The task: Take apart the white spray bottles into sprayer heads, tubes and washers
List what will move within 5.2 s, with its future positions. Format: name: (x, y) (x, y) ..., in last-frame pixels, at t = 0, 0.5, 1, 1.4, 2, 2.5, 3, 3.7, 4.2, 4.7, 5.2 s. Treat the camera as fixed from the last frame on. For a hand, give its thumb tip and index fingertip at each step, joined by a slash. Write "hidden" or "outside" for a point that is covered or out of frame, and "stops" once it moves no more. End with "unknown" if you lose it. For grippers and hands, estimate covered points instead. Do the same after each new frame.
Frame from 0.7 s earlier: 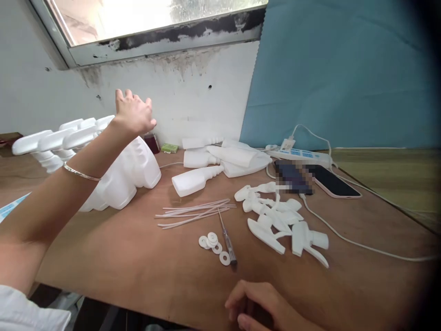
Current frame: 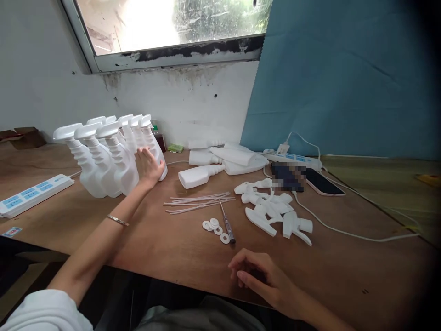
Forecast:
white plastic bottle body: (156, 154) (157, 153) (165, 161) (210, 180) (207, 190) (249, 174) (258, 172) (257, 170) (256, 170) (254, 169) (252, 169)
white trigger sprayer head: (146, 120) (149, 121) (165, 116) (275, 176) (271, 152) (313, 116) (316, 108) (317, 107) (313, 108) (307, 108) (307, 107)
left hand: (160, 159)/(149, 148) (162, 165)/(153, 158) (170, 176)/(160, 169) (191, 191)/(201, 183) (200, 191)/(205, 182) (181, 145)/(176, 144) (185, 151)/(171, 147) (184, 149)/(174, 144) (184, 149)/(172, 144) (188, 150)/(176, 147) (186, 149)/(178, 146)
right hand: (237, 273)/(232, 273) (234, 271)/(231, 273) (228, 215)/(225, 207) (254, 171)/(259, 183) (252, 155)/(252, 160) (312, 111)/(300, 126) (314, 108)/(300, 119) (313, 108)/(300, 119) (309, 109)/(296, 120) (302, 109)/(292, 122) (300, 109)/(290, 122)

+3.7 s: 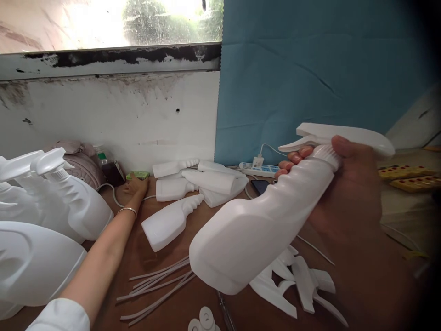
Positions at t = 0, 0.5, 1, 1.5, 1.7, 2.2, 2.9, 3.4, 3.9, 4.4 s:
white plastic bottle body: (254, 228) (252, 228) (250, 230) (249, 232) (249, 232) (249, 231) (244, 232) (242, 228) (243, 228) (243, 233)
white trigger sprayer head: (338, 140) (330, 141) (327, 142) (327, 142) (327, 143) (324, 144) (315, 145) (309, 146) (310, 146) (316, 144)
left hand: (148, 179)/(133, 174) (148, 178)/(130, 173) (154, 178)/(136, 176) (151, 177)/(139, 175) (151, 177)/(139, 173) (152, 178)/(140, 171) (155, 175)/(146, 171) (150, 174)/(146, 173) unknown
right hand: (326, 138)/(311, 158) (320, 141)/(304, 159) (316, 143)/(301, 163) (314, 143)/(300, 165) (313, 143)/(299, 165) (311, 145)/(297, 165) (304, 147)/(290, 167) (300, 147)/(287, 165) (299, 146)/(287, 165) (310, 145)/(294, 165)

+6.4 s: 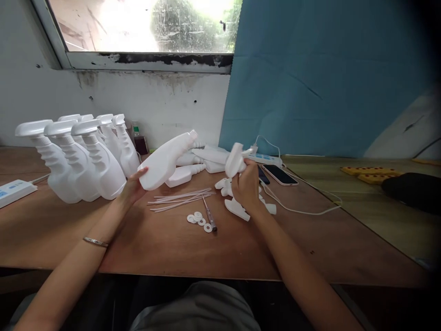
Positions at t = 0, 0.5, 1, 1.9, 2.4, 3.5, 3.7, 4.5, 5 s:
white plastic bottle body: (165, 161) (162, 145) (187, 163) (180, 164) stops
white trigger sprayer head: (235, 160) (188, 201) (191, 197) (193, 193) (179, 194) (179, 198) (156, 183) (156, 183) (182, 187)
thin translucent dip tube: (199, 182) (167, 204) (170, 201) (177, 200) (194, 197) (196, 203) (187, 197) (176, 187) hidden
small screwdriver: (209, 216) (209, 216) (209, 216) (209, 216) (209, 216) (209, 216) (209, 216) (209, 216) (221, 217)
left hand: (150, 168)/(154, 163) (157, 154)/(154, 154) (173, 172)/(175, 165) (189, 187)/(192, 182) (188, 191)/(188, 199) (187, 204)/(190, 204) (162, 179)/(173, 183) (157, 168)/(167, 179) (184, 176)/(189, 181)
right hand: (237, 171)/(235, 161) (196, 205)/(191, 193) (198, 204)/(196, 184) (203, 198)/(198, 181) (198, 199)/(190, 191) (194, 203)/(192, 207) (202, 200)/(204, 206) (181, 188)/(182, 187) (209, 200)/(206, 196)

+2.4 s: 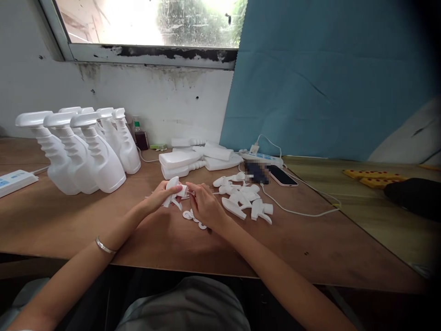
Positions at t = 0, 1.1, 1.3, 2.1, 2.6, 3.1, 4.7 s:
white trigger sprayer head: (175, 189) (175, 194) (152, 177) (153, 178) (179, 183) (179, 188) hidden
thin translucent dip tube: (189, 193) (191, 199) (182, 193) (173, 183) hidden hidden hidden
small screwdriver: (204, 214) (204, 214) (204, 214) (204, 214) (215, 214) (201, 190) (206, 192)
left hand: (184, 187)/(184, 195) (182, 199)/(185, 200) (158, 174)/(169, 179) (154, 164)/(163, 174) (181, 172)/(186, 178) (182, 175)/(182, 183) unknown
right hand: (194, 195)/(185, 187) (188, 198)/(186, 203) (197, 196)/(199, 202) (178, 184)/(179, 183) (205, 196)/(202, 193) (204, 192)/(199, 182) (201, 193)/(206, 192)

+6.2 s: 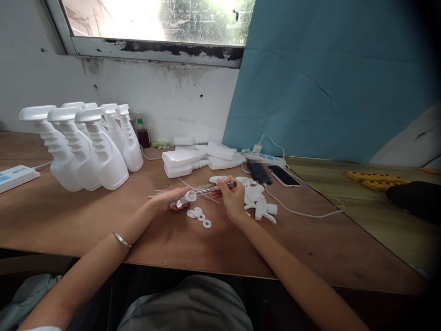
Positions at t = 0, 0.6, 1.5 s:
small screwdriver: (223, 186) (217, 192) (209, 202)
right hand: (219, 179)/(224, 188) (211, 185)/(217, 195) (204, 195)/(212, 204)

